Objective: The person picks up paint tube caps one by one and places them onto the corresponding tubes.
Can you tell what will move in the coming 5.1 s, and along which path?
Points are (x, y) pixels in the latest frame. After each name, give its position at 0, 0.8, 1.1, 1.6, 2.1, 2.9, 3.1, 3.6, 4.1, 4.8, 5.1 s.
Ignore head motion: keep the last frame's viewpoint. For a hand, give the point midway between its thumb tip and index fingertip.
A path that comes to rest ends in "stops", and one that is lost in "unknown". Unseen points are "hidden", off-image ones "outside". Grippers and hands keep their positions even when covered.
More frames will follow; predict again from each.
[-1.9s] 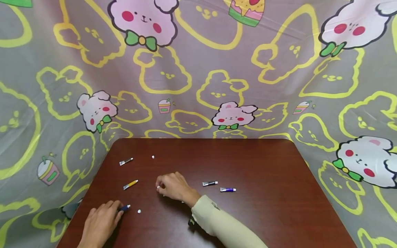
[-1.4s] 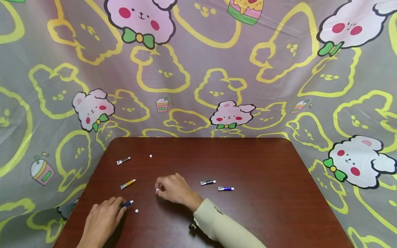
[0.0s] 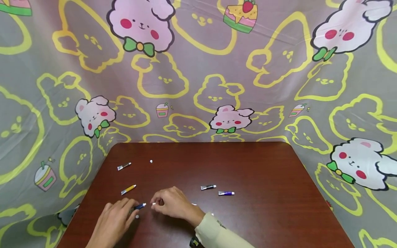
left hand: (138, 209) (141, 208) (142, 209) (142, 212) (144, 210) (143, 211) (143, 211) (144, 211) (144, 211) stops

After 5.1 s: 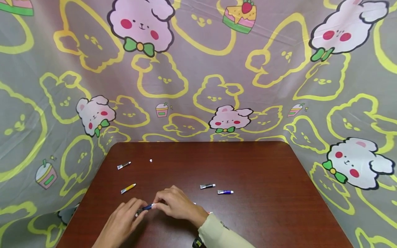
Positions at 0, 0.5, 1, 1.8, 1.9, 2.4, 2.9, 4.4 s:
dark blue paint tube: (146, 208) (148, 205) (148, 201) (153, 191) (154, 190) (156, 187) (158, 186) (156, 184)
small white cap: (153, 205) (153, 202) (153, 199) (158, 190) (159, 189) (161, 186) (163, 185) (163, 183)
left hand: (147, 210) (146, 208) (146, 204) (152, 193) (152, 192) (154, 188) (155, 186) (135, 185)
right hand: (153, 208) (155, 207) (158, 208) (160, 210) (160, 210) (156, 214) (150, 217) (141, 216)

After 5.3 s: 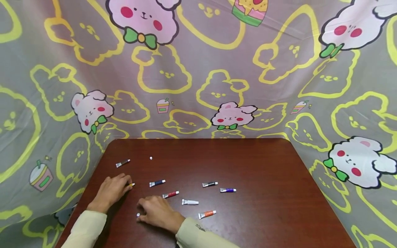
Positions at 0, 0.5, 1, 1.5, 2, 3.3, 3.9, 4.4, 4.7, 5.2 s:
yellow paint tube: (130, 186) (129, 187) (132, 188) (137, 191) (142, 197) (163, 201) (169, 203) (172, 204) stops
small white cap: (138, 215) (138, 215) (139, 213) (149, 209) (161, 204) (180, 198) (179, 199) (177, 200) stops
left hand: (130, 188) (129, 188) (131, 189) (134, 192) (141, 197) (160, 200) (167, 203) (169, 205) stops
right hand: (137, 214) (138, 217) (141, 214) (150, 212) (161, 207) (180, 201) (179, 201) (176, 202) stops

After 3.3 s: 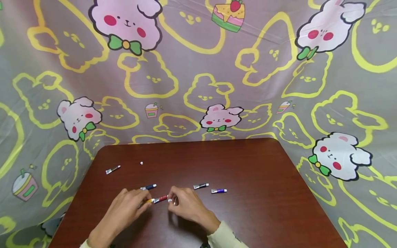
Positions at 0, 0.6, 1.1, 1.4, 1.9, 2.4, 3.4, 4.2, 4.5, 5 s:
yellow paint tube: (149, 202) (155, 204) (158, 205) (159, 205) (159, 205) stops
left hand: (149, 203) (156, 206) (159, 207) (159, 207) (161, 207) (161, 205) (162, 206) (164, 207) (164, 206) (166, 204)

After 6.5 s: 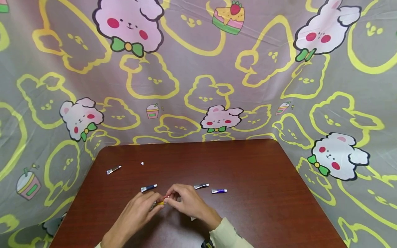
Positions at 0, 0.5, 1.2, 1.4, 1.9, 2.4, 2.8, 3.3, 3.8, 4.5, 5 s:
yellow paint tube: (160, 203) (154, 209) (147, 217) (147, 218) (146, 220) stops
small white cap: (164, 204) (159, 207) (153, 216) stops
left hand: (162, 205) (156, 211) (149, 219) (148, 221) (148, 222) (147, 222) (147, 222) (143, 216) (137, 206) (123, 187) (117, 178)
right hand: (165, 200) (168, 191) (162, 182) (160, 180) (155, 177) (153, 169) (151, 169) (151, 167) stops

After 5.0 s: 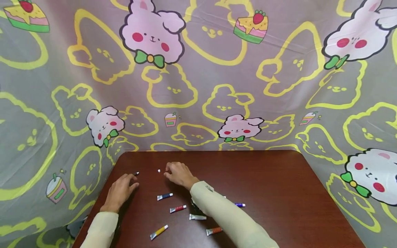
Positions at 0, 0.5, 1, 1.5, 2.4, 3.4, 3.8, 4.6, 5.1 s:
left hand: (135, 184) (133, 181) (132, 177) stops

